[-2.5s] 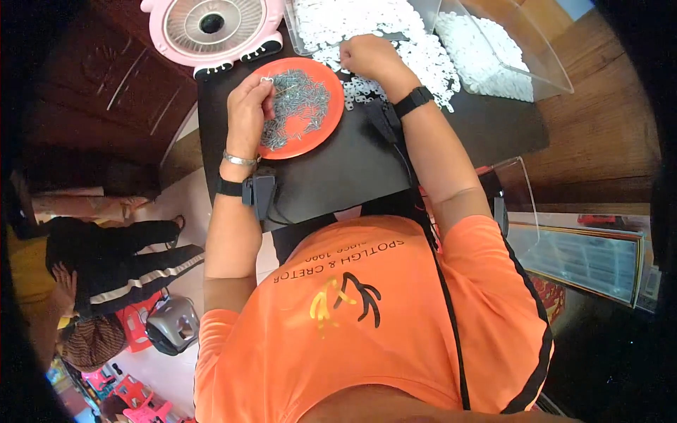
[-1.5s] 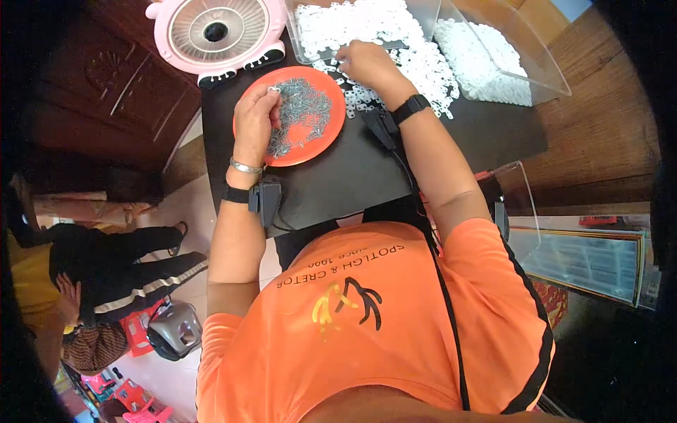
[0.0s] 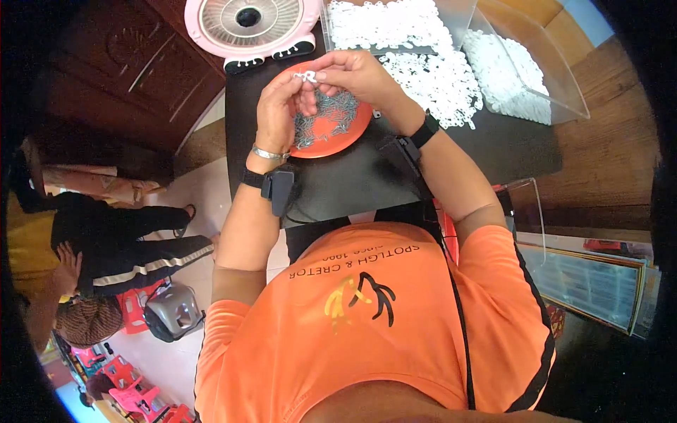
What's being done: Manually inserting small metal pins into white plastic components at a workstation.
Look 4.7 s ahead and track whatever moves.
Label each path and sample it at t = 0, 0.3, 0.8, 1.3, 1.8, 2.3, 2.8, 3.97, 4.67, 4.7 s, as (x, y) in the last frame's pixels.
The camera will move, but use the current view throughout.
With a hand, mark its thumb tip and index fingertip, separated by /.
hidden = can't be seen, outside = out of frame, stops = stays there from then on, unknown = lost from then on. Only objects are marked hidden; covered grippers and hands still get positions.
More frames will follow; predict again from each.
small white plastic component: (299, 76) (298, 76) (297, 76) (308, 81) (298, 79) (311, 83) stops
left hand: (298, 77)/(312, 84) (294, 77)/(308, 84) (293, 76)/(305, 84) (302, 82)/(314, 90) (296, 79)/(305, 91) (311, 85)/(316, 98) (312, 86)/(316, 99) (303, 83)/(316, 90) (299, 83)/(315, 91) (297, 83)/(314, 90)
right hand: (318, 75)/(308, 71) (314, 83)/(304, 78) (319, 73)/(313, 77) (316, 76)/(311, 76) (326, 67)/(314, 62) (322, 68)/(313, 64) (319, 69)/(311, 65) (312, 95)/(306, 79) stops

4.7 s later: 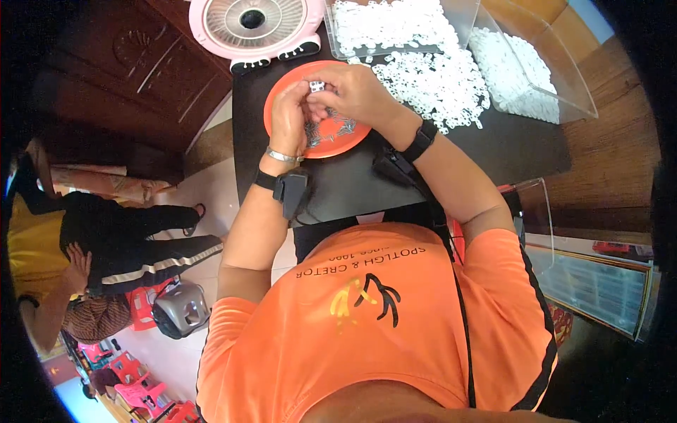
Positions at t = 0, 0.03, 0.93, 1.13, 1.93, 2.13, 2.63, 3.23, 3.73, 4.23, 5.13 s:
small white plastic component: (316, 88) (316, 88) (319, 84) (316, 73) hidden hidden hidden hidden hidden hidden hidden
small white plastic component: (316, 86) (316, 86) (319, 83) (316, 71) hidden hidden hidden hidden hidden hidden hidden
small white plastic component: hidden hidden hidden hidden hidden hidden hidden hidden (342, 75) (341, 109) (341, 109)
left hand: (304, 84)/(321, 91) (303, 84)/(319, 91) (305, 81)/(317, 91) (291, 78)/(304, 88) (291, 75)/(302, 85) (297, 75)/(306, 84) (300, 77)/(311, 87) (335, 91)/(337, 101) (325, 91)/(330, 103) (321, 88)/(332, 99) (316, 87)/(326, 94)
right hand: (314, 98)/(312, 82) (314, 98)/(312, 83) (314, 93)/(311, 83) (316, 80)/(313, 64) (438, 38)/(437, 29) (409, 76)/(412, 69) (409, 66)/(409, 64) (338, 82)/(336, 85) (349, 71)/(342, 73) (337, 87)/(328, 84) (331, 93)/(321, 82)

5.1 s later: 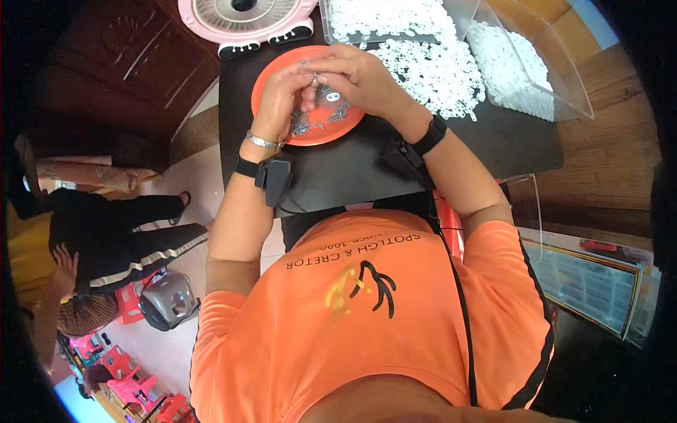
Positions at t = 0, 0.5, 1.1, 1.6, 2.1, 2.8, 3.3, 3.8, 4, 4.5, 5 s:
small white plastic component: (315, 79) (288, 65) (309, 75) (321, 79) (321, 82) (323, 84) (323, 81) (297, 70) (303, 71) (308, 69) (310, 71)
small white plastic component: (332, 96) (332, 96) (332, 96) (332, 96) (332, 96) (332, 96) (332, 96) (330, 96) (326, 89) (316, 69) (321, 73)
left hand: (307, 73)/(317, 80) (281, 64)/(290, 70) (303, 72)/(308, 80) (318, 80)/(320, 88) (318, 82)/(317, 94) (321, 85)/(319, 94) (319, 84)/(318, 94) (294, 70)/(297, 80) (300, 71)/(302, 82) (304, 72)/(316, 74) (305, 72)/(316, 76)
right hand: (322, 79)/(312, 67) (332, 112)/(333, 106) (326, 73)/(326, 76) (330, 70)/(323, 63) (330, 73)/(326, 68) (329, 78)/(325, 72) (331, 74)/(324, 69) (335, 98)/(334, 90) (333, 94)/(332, 88) (321, 69)/(309, 64) (324, 74)/(317, 67)

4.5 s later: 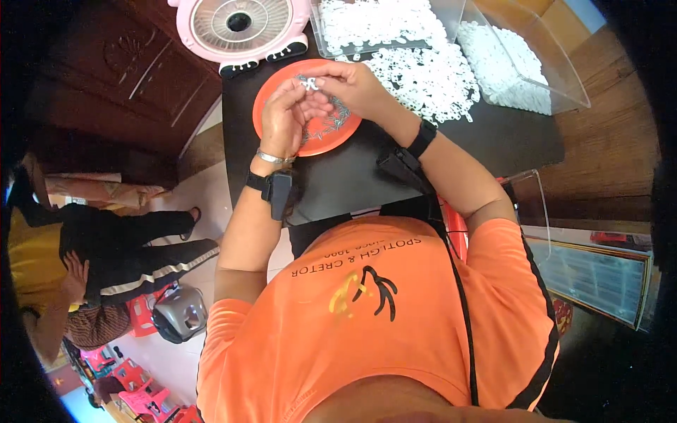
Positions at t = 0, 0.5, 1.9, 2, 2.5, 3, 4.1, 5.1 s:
small white plastic component: (305, 84) (307, 86) (288, 81) (289, 80) (309, 86) (308, 88) (317, 92) (317, 92)
left hand: (301, 87)/(312, 88) (302, 86)/(312, 90) (285, 82)/(295, 87) (285, 82)/(295, 86) (304, 87)/(312, 90) (302, 87)/(308, 91) (311, 93)/(314, 104) (312, 95)/(312, 104)
right hand: (317, 83)/(305, 79) (320, 87)/(314, 80) (325, 110)/(326, 106) (326, 104)/(324, 100) (319, 85)/(312, 80) (319, 90)/(316, 89) (323, 82)/(322, 89) (323, 84)/(325, 88)

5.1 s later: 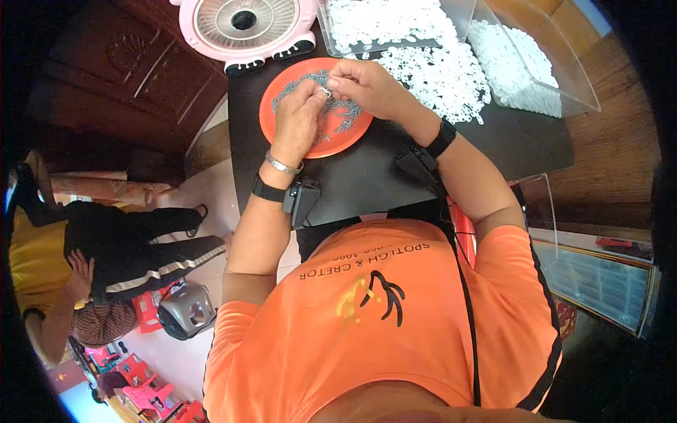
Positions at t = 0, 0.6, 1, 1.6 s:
small white plastic component: (326, 92) (323, 91) (312, 85) (296, 81)
left hand: (321, 95)/(320, 104) (321, 95)/(323, 104) (311, 88)/(314, 99) (294, 80)/(301, 88)
right hand: (332, 83)/(334, 88) (329, 86)/(332, 91) (337, 73)/(334, 74) (347, 88)/(343, 76)

